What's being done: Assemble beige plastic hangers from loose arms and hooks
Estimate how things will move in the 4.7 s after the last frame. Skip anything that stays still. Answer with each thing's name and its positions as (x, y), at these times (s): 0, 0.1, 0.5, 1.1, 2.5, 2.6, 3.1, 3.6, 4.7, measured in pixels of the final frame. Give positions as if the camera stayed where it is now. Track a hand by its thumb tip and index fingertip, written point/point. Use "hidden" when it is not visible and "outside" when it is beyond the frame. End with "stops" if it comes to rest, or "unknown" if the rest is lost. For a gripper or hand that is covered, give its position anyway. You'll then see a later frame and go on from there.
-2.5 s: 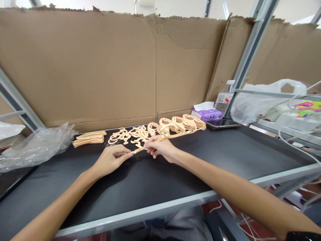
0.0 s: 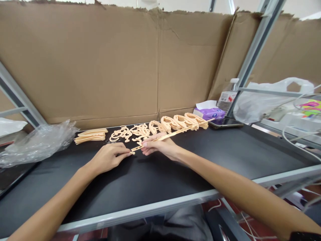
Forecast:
beige folding plastic hanger: (163, 138) (164, 137) (164, 136) (164, 139) (164, 140) (164, 140) (165, 140) (165, 137) (154, 124)
left hand: (131, 153)/(132, 157) (132, 154)/(133, 157) (130, 152)/(133, 153) (134, 154)/(135, 158) (132, 155)/(134, 159) (132, 155)/(134, 159) (132, 155)/(133, 157) (133, 154)/(133, 155) (123, 142)/(124, 142)
right hand: (141, 146)/(141, 145) (141, 145)/(141, 144) (143, 146)/(145, 145) (144, 149)/(144, 149) (143, 149)/(144, 149) (143, 149)/(144, 148) (144, 148)/(145, 148) (146, 146)/(147, 146) (154, 124)/(151, 128)

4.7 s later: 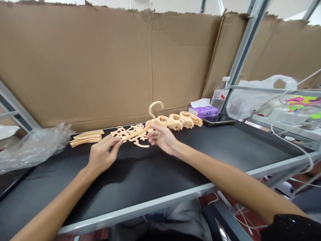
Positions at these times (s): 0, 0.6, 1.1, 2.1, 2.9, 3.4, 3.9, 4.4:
beige folding plastic hanger: (149, 125) (149, 123) (133, 140) (125, 138) (131, 127) (130, 129) (127, 133) (125, 138)
left hand: (120, 143)/(121, 143) (123, 147)/(125, 144) (133, 152)/(133, 136) (120, 142)/(119, 141) (121, 142)/(118, 140) (94, 126)/(96, 127) (123, 145)/(123, 147) (113, 142)/(112, 137)
right hand: (150, 124)/(146, 128) (159, 120)/(156, 122) (149, 130)/(145, 133) (143, 130)/(142, 136) (144, 136)/(148, 144) (143, 136)/(151, 145) (142, 141)/(147, 148) (139, 146)/(143, 153)

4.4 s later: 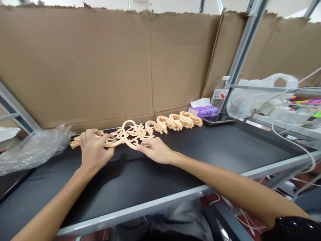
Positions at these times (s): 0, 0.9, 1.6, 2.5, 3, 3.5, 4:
beige folding plastic hanger: (124, 139) (125, 147) (133, 152) (133, 157) (128, 158) (129, 160) (134, 159)
left hand: (113, 143)/(111, 138) (113, 138)/(112, 130) (137, 163)/(135, 140) (131, 159)/(137, 150) (124, 150)/(131, 151) (124, 146)/(126, 146) (122, 152)/(127, 152)
right hand: (138, 147)/(143, 153) (138, 154)/(143, 159) (137, 160)/(136, 142) (143, 147)/(148, 155) (142, 153)/(141, 155) (142, 153)/(142, 155) (145, 152)/(143, 155)

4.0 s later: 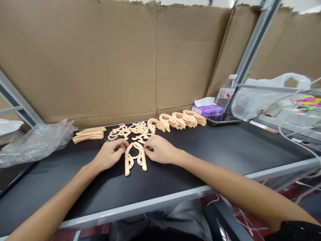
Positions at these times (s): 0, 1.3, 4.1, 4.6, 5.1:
beige folding plastic hanger: (135, 157) (139, 151) stops
left hand: (124, 149)/(129, 149) (132, 154)/(126, 159) (149, 222)/(153, 220) (111, 140)/(117, 143) (113, 144)/(121, 146)
right hand: (147, 149)/(144, 153) (140, 160)/(139, 146) (142, 160)/(141, 146) (142, 159)/(141, 147) (144, 159)/(141, 144)

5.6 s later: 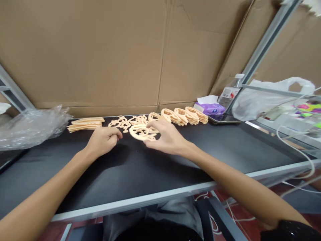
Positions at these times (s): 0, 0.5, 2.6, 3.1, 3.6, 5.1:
beige folding plastic hanger: (143, 132) (152, 116) (154, 119) stops
left hand: (113, 136)/(121, 139) (116, 140)/(124, 144) (119, 140)/(126, 144) (106, 131)/(113, 131) (89, 135)/(94, 126) (104, 124)/(106, 124)
right hand: (147, 141)/(146, 129) (149, 118)/(153, 114) unknown

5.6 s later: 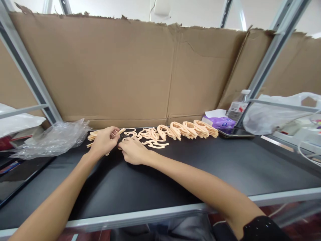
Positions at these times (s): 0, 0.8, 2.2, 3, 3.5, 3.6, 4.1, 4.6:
beige hanger arm: (117, 134) (137, 149) (146, 152) (147, 155) (147, 154) (147, 155) stops
beige hanger arm: (92, 144) (106, 140) stops
beige hanger hook: (124, 140) (154, 159) (145, 141) (149, 142) stops
left hand: (119, 135)/(120, 132) (139, 151)/(141, 149) (148, 154)/(150, 154) (148, 155)/(151, 157) (149, 156)/(151, 157) (149, 156)/(151, 157) (147, 156)/(150, 157) (146, 156)/(148, 158)
right hand: (124, 151)/(121, 152) (150, 169)/(154, 164) (151, 144)/(151, 145) (151, 146)/(152, 147) (153, 150)/(153, 150) (153, 151)/(153, 152) stops

